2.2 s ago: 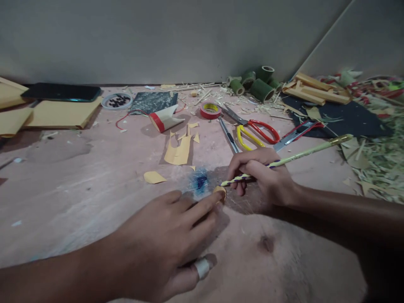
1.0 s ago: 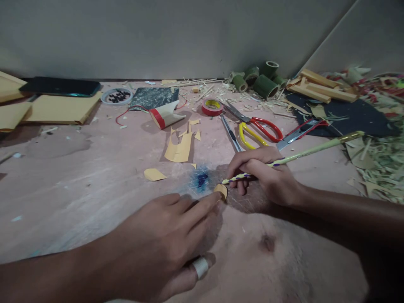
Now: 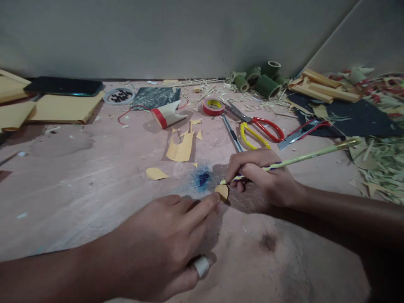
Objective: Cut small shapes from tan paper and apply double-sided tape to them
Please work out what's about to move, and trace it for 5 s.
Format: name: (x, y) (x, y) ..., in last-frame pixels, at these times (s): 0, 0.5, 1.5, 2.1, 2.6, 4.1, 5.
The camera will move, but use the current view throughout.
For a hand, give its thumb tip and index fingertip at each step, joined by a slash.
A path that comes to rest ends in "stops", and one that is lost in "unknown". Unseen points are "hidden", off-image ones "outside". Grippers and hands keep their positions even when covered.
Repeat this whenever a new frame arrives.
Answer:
yellow-green pencil with purple dots: (289, 162) (291, 156) (292, 152) (291, 152) (287, 162) (286, 162) (298, 166)
left hand: (205, 252)/(212, 224) (205, 253)/(220, 223) (206, 252)/(220, 214) (206, 252)/(217, 218) (204, 252)/(217, 222) stops
right hand: (241, 172)/(233, 187) (241, 169)/(236, 182) (246, 168)/(241, 182) (244, 175)/(243, 191) (238, 170)/(229, 182) (238, 172)/(228, 185) (245, 169)/(237, 183)

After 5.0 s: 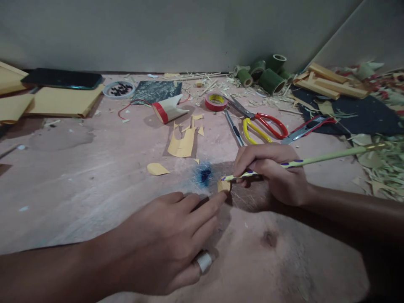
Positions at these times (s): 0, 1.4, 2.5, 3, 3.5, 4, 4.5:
yellow-green pencil with purple dots: (303, 162) (288, 155) (294, 157) (282, 185) (257, 193) (297, 167) (296, 177)
left hand: (203, 247)/(217, 219) (202, 243)/(210, 222) (205, 250)/(213, 221) (207, 245)/(214, 219) (204, 231)/(220, 203) (206, 227)/(221, 200) (200, 234)/(221, 205)
right hand: (248, 166)/(239, 179) (246, 173)/(241, 189) (246, 166)/(236, 177) (233, 172)/(223, 176) (225, 179)/(220, 175) (247, 169)/(235, 181) (247, 182)/(239, 206)

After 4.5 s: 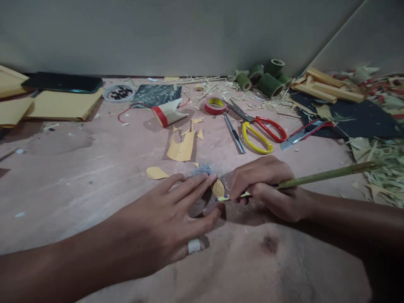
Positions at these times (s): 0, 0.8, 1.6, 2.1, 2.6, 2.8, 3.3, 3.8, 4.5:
yellow-green pencil with purple dots: (295, 183) (305, 161) (302, 164) (299, 168) (300, 170) (297, 168) (298, 163) (300, 161) (255, 185)
left hand: (199, 239)/(220, 210) (205, 238)/(220, 208) (196, 242)/(216, 214) (206, 239)/(214, 199) (206, 239)/(213, 200) (206, 239)/(213, 200) (206, 239)/(211, 201) (196, 216)/(210, 184) (152, 177)/(154, 174)
right hand: (246, 187)/(239, 211) (253, 177)/(254, 197) (254, 180)/(251, 196) (249, 178)/(246, 195) (247, 181)/(247, 202) (249, 181)/(247, 198) (250, 180)/(250, 198) (252, 166)/(249, 178) (224, 174)/(222, 168)

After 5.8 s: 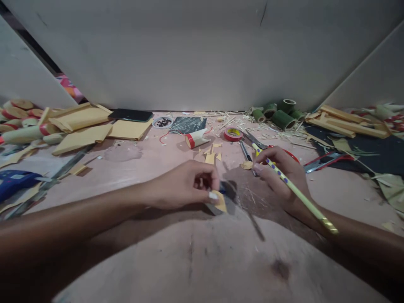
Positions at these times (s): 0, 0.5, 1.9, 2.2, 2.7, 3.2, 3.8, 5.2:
yellow-green pencil with purple dots: (292, 186) (319, 188) (305, 175) (306, 176) (306, 175) (306, 173) (307, 172) (311, 170)
tan paper leaf cutout: (219, 201) (239, 193) (246, 191) stops
left hand: (225, 201)/(216, 195) (232, 220)/(237, 200) (235, 236)/(242, 209) (230, 237)/(243, 228) (226, 239)/(243, 229) (227, 239)/(245, 223) (231, 236)/(246, 212) (235, 229)/(239, 203)
right hand: (256, 166)/(258, 166) (268, 164)/(252, 166) (257, 180)/(248, 187) (257, 179)/(249, 187) (257, 182)/(250, 192) (259, 178)/(250, 185) (260, 180)/(252, 189) (261, 178)/(254, 187)

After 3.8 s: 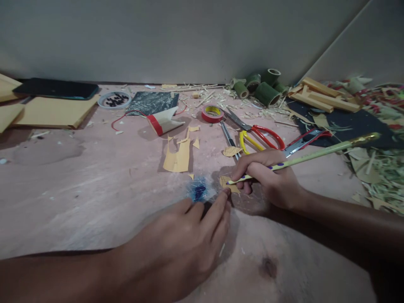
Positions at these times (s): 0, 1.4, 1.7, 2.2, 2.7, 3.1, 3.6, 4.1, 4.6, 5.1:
yellow-green pencil with purple dots: (302, 159) (307, 157) (306, 158) (305, 155) (306, 156) (311, 153) (305, 162) (304, 160) (316, 163) (322, 169)
left hand: (214, 242)/(230, 209) (219, 232)/(222, 198) (220, 232)/(224, 196) (220, 234)/(224, 198) (218, 233)/(224, 197) (218, 233)/(223, 199) (213, 227)/(224, 197) (212, 227)/(224, 199) (212, 238)/(228, 204) (214, 233)/(227, 203)
right hand: (246, 171)/(236, 183) (247, 170)/(239, 181) (249, 173)/(241, 187) (249, 168)/(241, 177) (251, 173)/(247, 186) (255, 168)/(249, 181) (246, 170)/(237, 181) (246, 168)/(237, 178) (254, 172)/(247, 182) (258, 178)/(249, 190)

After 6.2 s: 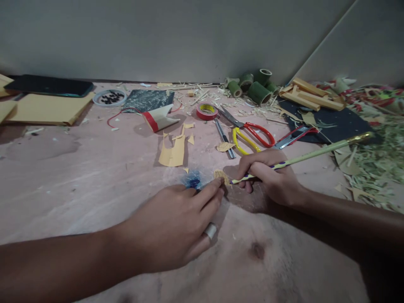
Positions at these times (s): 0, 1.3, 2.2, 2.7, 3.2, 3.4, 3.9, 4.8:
yellow-green pencil with purple dots: (300, 158) (275, 150) (266, 182) hidden hidden hidden hidden (257, 183)
tan paper leaf cutout: (222, 178) (224, 182) (225, 196) stops
jagged tan paper scrap: (172, 152) (172, 152) (172, 152) (172, 152) (172, 152) (162, 146) (159, 151) hidden
left hand: (209, 224)/(218, 197) (214, 230)/(218, 200) (215, 237)/(221, 214) (215, 235)/(203, 234) (178, 178)/(169, 174) (165, 156)/(149, 159) (149, 156)/(133, 163) (153, 156)/(150, 162)
right hand: (247, 172)/(241, 184) (231, 163)/(223, 174) (221, 156)/(214, 156) (232, 166)/(227, 173) (222, 183)/(221, 182) (222, 188)/(216, 191) (195, 166)/(192, 160) (286, 61)/(294, 75)

